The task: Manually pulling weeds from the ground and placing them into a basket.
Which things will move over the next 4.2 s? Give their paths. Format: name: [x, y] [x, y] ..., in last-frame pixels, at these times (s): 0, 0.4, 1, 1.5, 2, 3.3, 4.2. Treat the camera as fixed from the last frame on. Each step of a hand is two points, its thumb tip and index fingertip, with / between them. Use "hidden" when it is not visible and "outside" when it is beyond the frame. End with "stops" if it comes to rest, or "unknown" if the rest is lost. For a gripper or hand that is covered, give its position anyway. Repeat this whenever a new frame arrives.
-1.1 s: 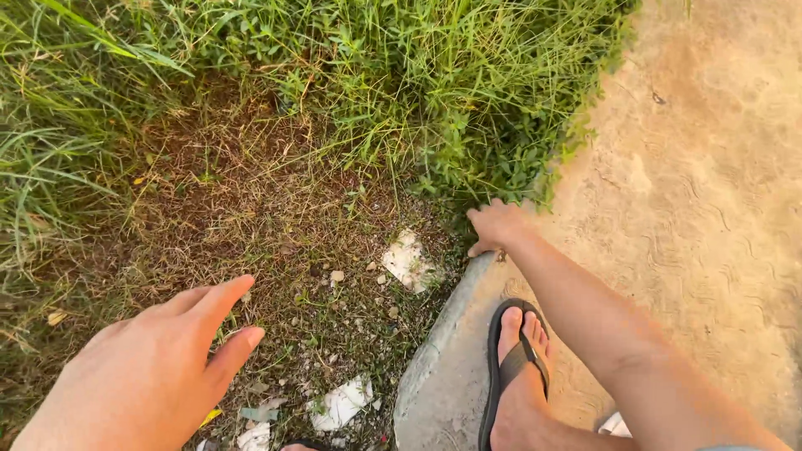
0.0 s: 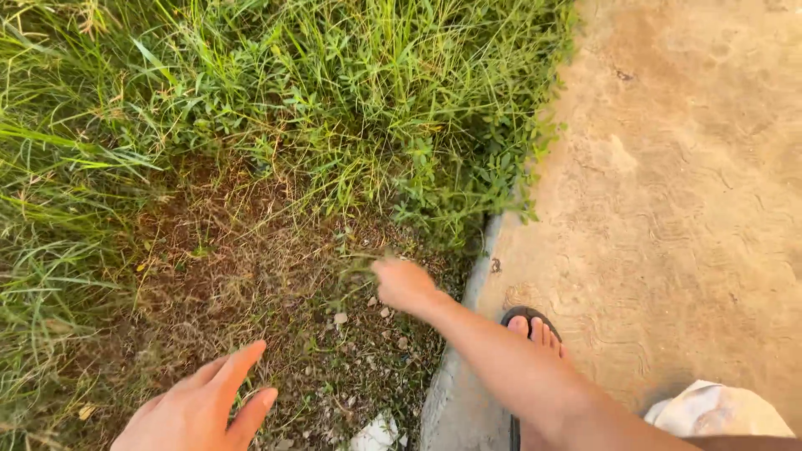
handful of green weeds: hidden hidden hidden hidden hidden [478, 192] [371, 257]
left hand: [266, 389]/[253, 342] [240, 403]/[224, 348] [231, 399]/[216, 346] [242, 403]/[228, 349] [248, 430]/[229, 375] [258, 405]/[244, 344] [273, 386]/[263, 328]
right hand: [390, 287]/[383, 283] [477, 221]/[480, 198] [414, 301]/[411, 301] [471, 229]/[474, 230] [475, 217]/[477, 216] [473, 216]/[472, 214] [369, 246]/[374, 256]

